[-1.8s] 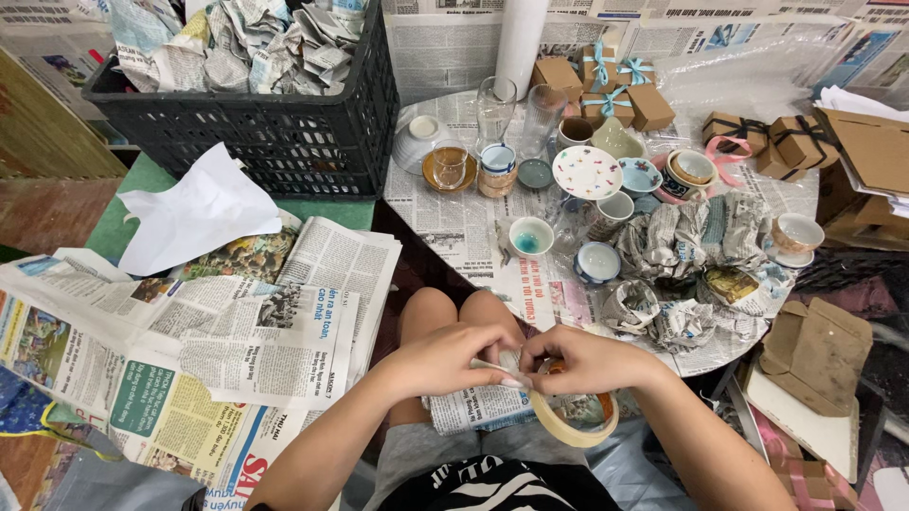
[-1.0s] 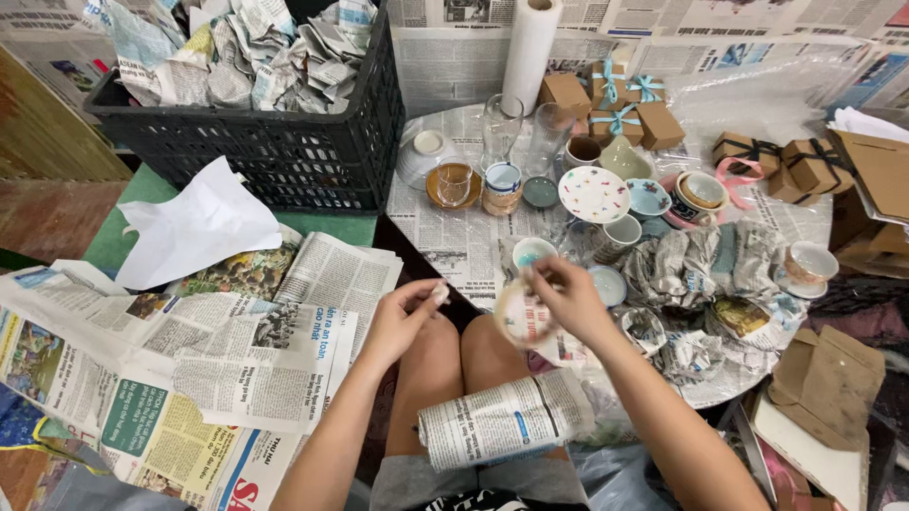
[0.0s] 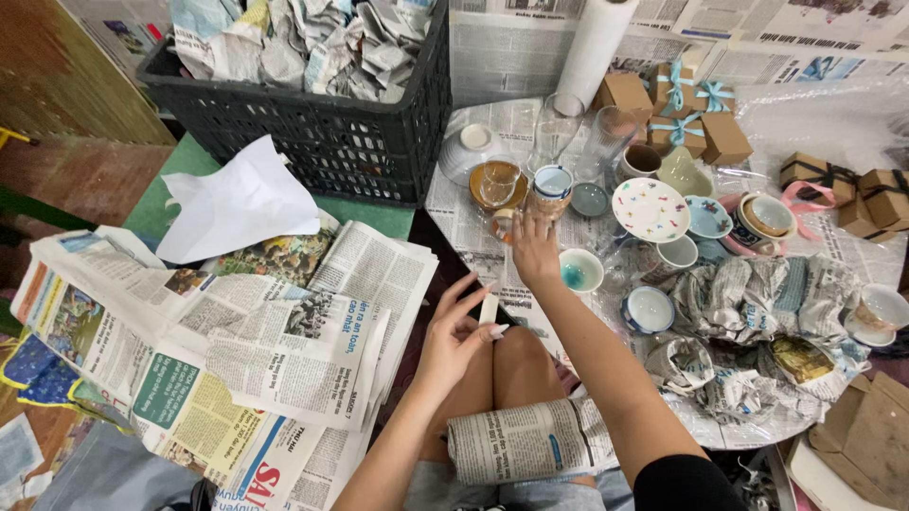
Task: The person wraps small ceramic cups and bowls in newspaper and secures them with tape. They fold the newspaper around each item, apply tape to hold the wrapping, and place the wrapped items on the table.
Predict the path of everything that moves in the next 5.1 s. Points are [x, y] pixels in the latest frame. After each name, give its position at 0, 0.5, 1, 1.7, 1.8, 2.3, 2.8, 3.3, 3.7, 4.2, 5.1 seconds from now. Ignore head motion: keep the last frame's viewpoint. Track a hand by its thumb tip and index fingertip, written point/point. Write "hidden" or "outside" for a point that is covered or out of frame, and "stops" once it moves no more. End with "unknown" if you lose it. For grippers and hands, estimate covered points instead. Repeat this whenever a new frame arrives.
roll of masking tape: [506, 227] [503, 263] [498, 271] stops
tall newspaper-wrapped bundle with blue print: [525, 441] [525, 441] [525, 441] [557, 444] [559, 437] [527, 389] [536, 378] [512, 376] [519, 360] [518, 350] [512, 345]
short strip of masking tape: [489, 309] [489, 315] [492, 326] [708, 453] [703, 456] [640, 425] [614, 402] [552, 409] [536, 386] [570, 367] [559, 353]
left hand: [494, 329]/[487, 290] [495, 337]/[490, 295] [496, 347]/[494, 305] [546, 496]/[559, 416] [531, 492]/[545, 415] [519, 392]/[532, 347] [530, 451]/[531, 368] [496, 365]/[513, 347] [489, 367]/[512, 344] [507, 399]/[523, 353] [501, 376]/[525, 353]
right hand: [519, 242]/[519, 210] [522, 271]/[531, 221] [515, 324]/[498, 300] [715, 456]/[712, 440] [708, 467]/[718, 446] [602, 449]/[660, 411] [550, 412]/[632, 396] [502, 422]/[548, 404] [507, 396]/[525, 375] [508, 378]/[572, 363] [549, 368]/[566, 337]

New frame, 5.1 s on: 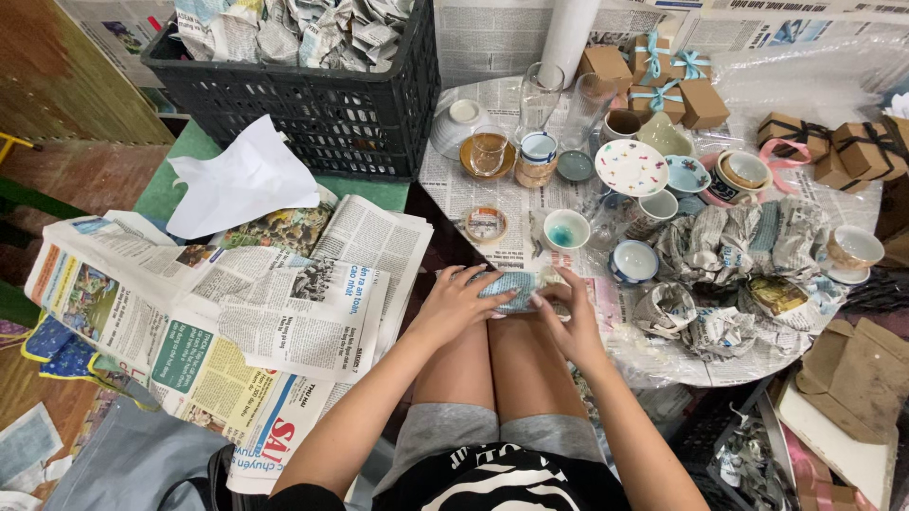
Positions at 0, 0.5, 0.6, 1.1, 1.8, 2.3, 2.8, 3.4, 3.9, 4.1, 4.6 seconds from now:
tall newspaper-wrapped bundle with blue print: [503, 291] [507, 290] [508, 290] [506, 290] [503, 291] [503, 288] [515, 288] [532, 280] [501, 299] [493, 304] [493, 314]
short strip of masking tape: [545, 288] [521, 300] [521, 300] [517, 297] [517, 292] [516, 286] hidden hidden hidden hidden hidden
left hand: [493, 315]/[514, 291] [497, 311]/[509, 277] [496, 311]/[509, 280] [497, 312]/[505, 275] [492, 311]/[506, 302] [488, 322]/[496, 314] [506, 319]/[513, 254] [523, 314]/[510, 265] [519, 321]/[484, 288] [498, 336]/[478, 277] [497, 297]/[495, 291]
right hand: [536, 302]/[550, 273] [523, 306]/[520, 296] [523, 305]/[520, 294] [517, 307]/[519, 288] [523, 292]/[523, 285] [515, 284]/[533, 269] [519, 291]/[557, 262] [564, 304]/[576, 273] [490, 315]/[522, 281] [510, 308]/[508, 288] [512, 296]/[527, 280]

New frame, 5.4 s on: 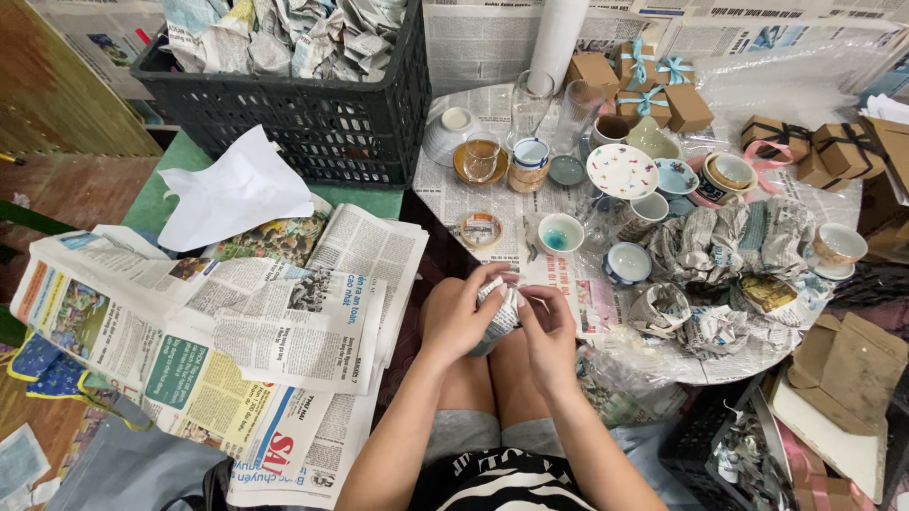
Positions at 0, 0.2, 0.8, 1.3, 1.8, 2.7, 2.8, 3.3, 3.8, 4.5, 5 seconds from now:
roll of masking tape: [479, 230] [479, 230] [479, 230] [479, 230] [480, 223] [583, 249] [577, 251] [537, 262] [537, 251] [556, 248] [561, 263]
tall newspaper-wrapped bundle with blue print: [494, 312] [501, 311] [487, 285] [494, 263] [495, 244] [519, 239] [522, 231] [509, 236] [502, 239] [493, 242] [493, 242]
left hand: [505, 288]/[510, 264] [505, 296]/[508, 278] [480, 275]/[481, 263] [485, 265]/[500, 242] [486, 261]/[500, 239] [514, 260]/[515, 242] [506, 259]/[517, 232] [526, 256]/[519, 241] [544, 271]/[530, 263] [568, 277]/[546, 234] [576, 270]/[561, 249]
right hand: [523, 304]/[527, 290] [524, 324]/[525, 307] [506, 287]/[516, 265] [517, 273]/[515, 264] [496, 251]/[489, 237] [557, 283]/[553, 259] [552, 284]/[549, 260] [543, 290]/[540, 270] [550, 260]/[552, 234] [576, 252]/[573, 248] [592, 233]/[588, 231]

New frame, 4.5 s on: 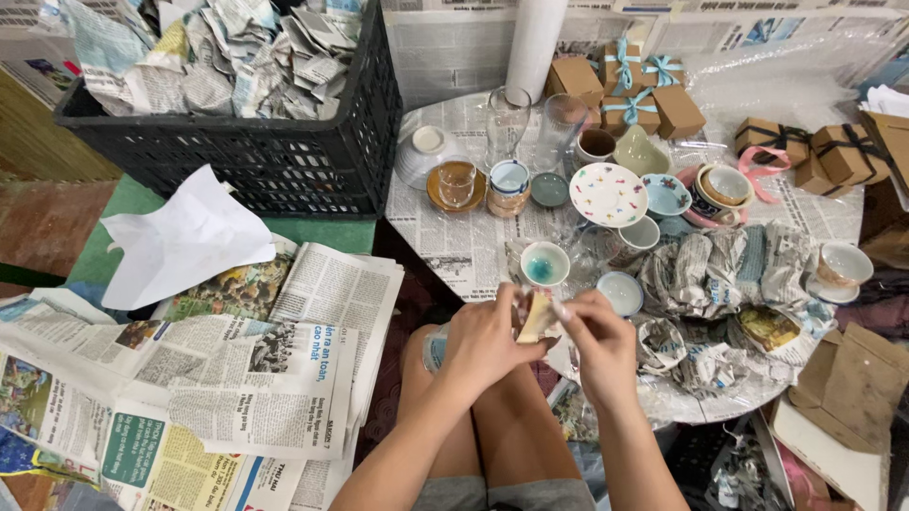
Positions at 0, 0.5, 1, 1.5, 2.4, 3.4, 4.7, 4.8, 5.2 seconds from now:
roll of masking tape: [534, 318] [540, 335] [537, 348] [546, 358] hidden [506, 360] [478, 272] stops
tall newspaper-wrapped bundle with blue print: [446, 351] [446, 351] [446, 351] [446, 351] [446, 351] [446, 351] [472, 354] [468, 356] [452, 349]
short strip of masking tape: hidden [556, 313] [567, 321] [581, 335] [564, 352] [527, 339] [521, 324] [522, 330] [519, 339]
left hand: [549, 349]/[523, 298] [558, 342]/[541, 315] [561, 348]/[550, 328] [565, 362]/[560, 344] [560, 363]/[550, 350] [521, 343]/[523, 330] [482, 320]/[476, 267] [478, 319]/[464, 267] [438, 335]/[439, 317]
right hand: [557, 319]/[554, 315] [573, 300]/[570, 297] [592, 319]/[590, 305] [601, 302]/[612, 311] [573, 356]/[573, 348] [556, 352]/[575, 309] [498, 342]/[532, 301] [487, 351]/[528, 310] [485, 342]/[524, 316]

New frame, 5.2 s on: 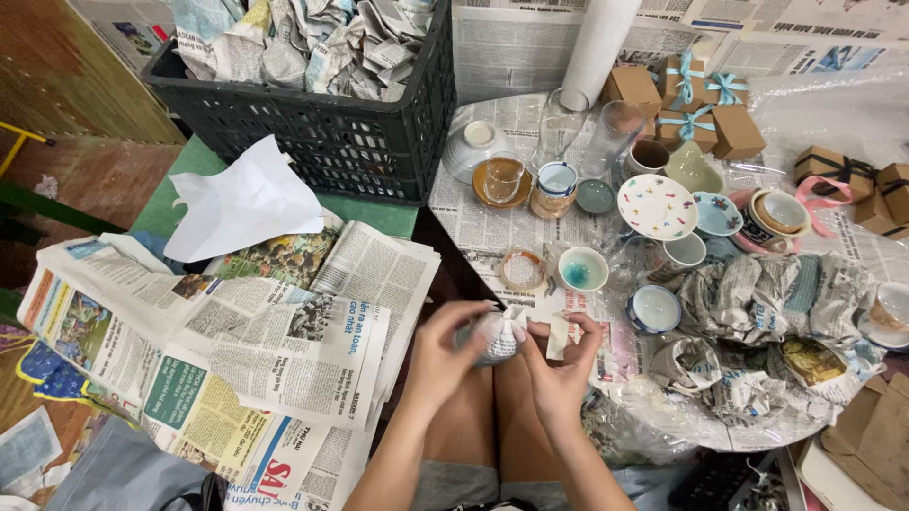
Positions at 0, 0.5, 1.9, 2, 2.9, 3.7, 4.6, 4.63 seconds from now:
tall newspaper-wrapped bundle with blue print: [496, 336] [490, 345] [502, 342] [504, 343] [500, 331] [519, 325] [494, 322] [496, 323]
short strip of masking tape: [557, 336] [544, 326] [517, 325] [518, 325] [499, 325] [514, 315] hidden hidden
left hand: [479, 323]/[480, 305] [489, 339]/[504, 312] [495, 324]/[500, 324] [496, 325]/[500, 319] [510, 339]/[491, 296] [533, 315]/[532, 303] [506, 292]/[485, 260] [503, 294]/[481, 264]
right hand: [522, 336]/[565, 315] [512, 344]/[548, 306] [512, 339]/[524, 316] [514, 342]/[533, 309] [509, 313]/[511, 303] [532, 316]/[525, 299] [509, 300]/[493, 285] [506, 300]/[491, 287]

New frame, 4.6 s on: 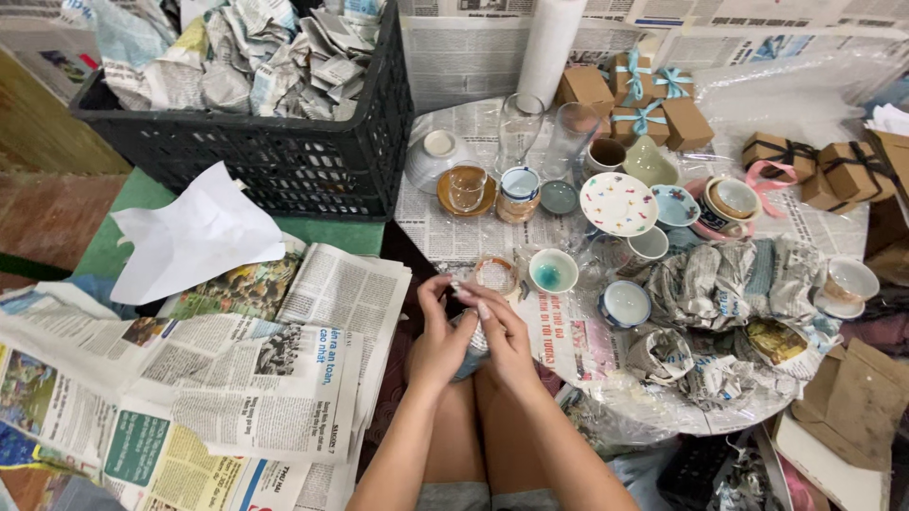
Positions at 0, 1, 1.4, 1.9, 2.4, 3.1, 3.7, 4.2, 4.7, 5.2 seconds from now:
tall newspaper-wrapped bundle with blue print: [470, 339] [494, 332] [671, 331] [751, 344] [725, 304] [636, 288] [652, 285] [642, 288] stops
small blue-and-white ceramic cup: [625, 305] [625, 305] [625, 305] [619, 302] [575, 297] [499, 247] [494, 240] [525, 294] [578, 330] [584, 332]
left hand: [477, 307]/[453, 278] [487, 373]/[475, 312] [608, 344]/[602, 288] [603, 324]/[618, 321] [556, 323]/[569, 311] [493, 272]/[494, 259] [488, 264]/[495, 253] [513, 326]/[520, 322] [560, 348]/[562, 332] [391, 285]/[385, 266]
right hand: [480, 312]/[465, 301] [497, 343]/[524, 278] [720, 309]/[743, 298] [821, 333]/[888, 335] [765, 286]/[839, 279] [626, 275]/[658, 260] [650, 273]/[654, 261] [614, 332]/[620, 318] [594, 346]/[592, 334] [593, 335]/[604, 327]

